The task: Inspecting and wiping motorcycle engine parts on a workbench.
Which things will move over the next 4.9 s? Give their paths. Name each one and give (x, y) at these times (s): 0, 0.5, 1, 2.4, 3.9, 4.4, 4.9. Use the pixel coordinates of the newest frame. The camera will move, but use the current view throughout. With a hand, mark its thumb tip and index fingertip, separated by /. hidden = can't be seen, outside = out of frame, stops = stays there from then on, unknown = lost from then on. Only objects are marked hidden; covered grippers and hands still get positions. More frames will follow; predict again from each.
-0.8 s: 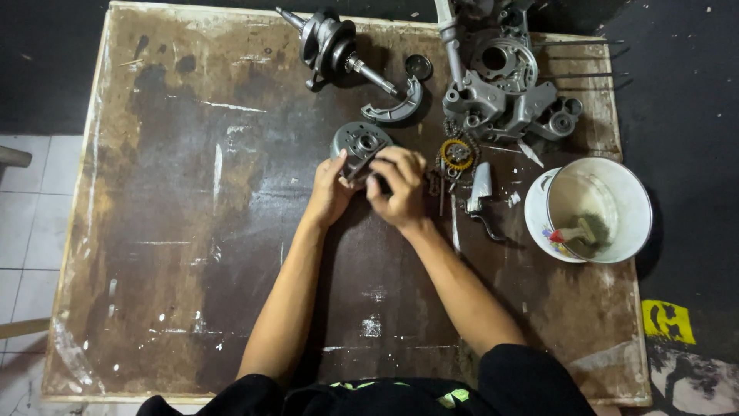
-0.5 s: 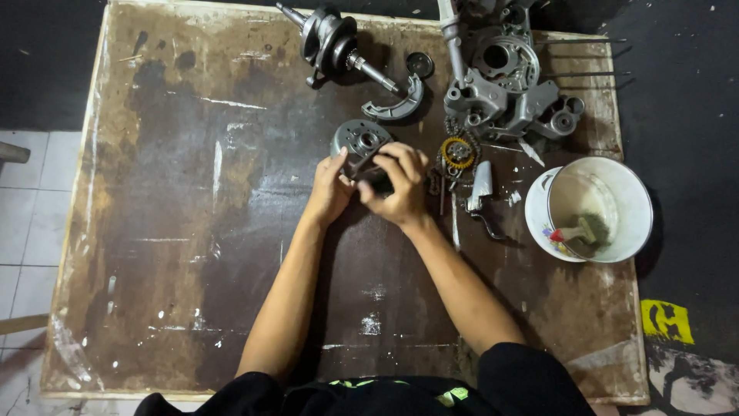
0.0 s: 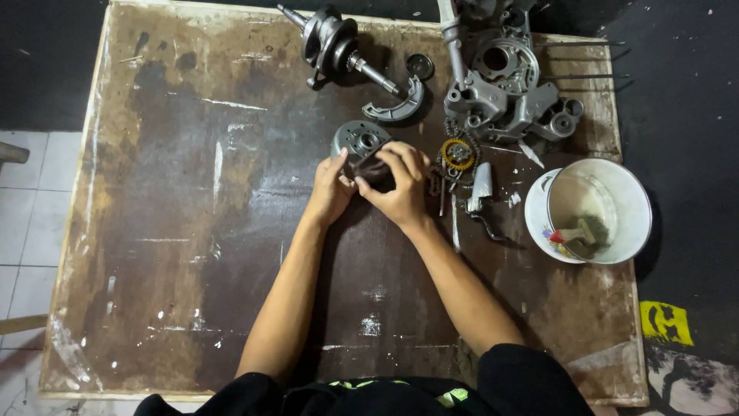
dark brown sandpaper piece: (372, 168) (370, 166) (383, 157) (366, 167) (389, 154) (387, 156) (377, 162)
right hand: (360, 180)/(375, 156) (363, 181)/(378, 157) (379, 169)/(384, 153) (373, 174)/(376, 160) (380, 164)/(387, 151) (379, 164)/(386, 151) (371, 173)/(379, 158)

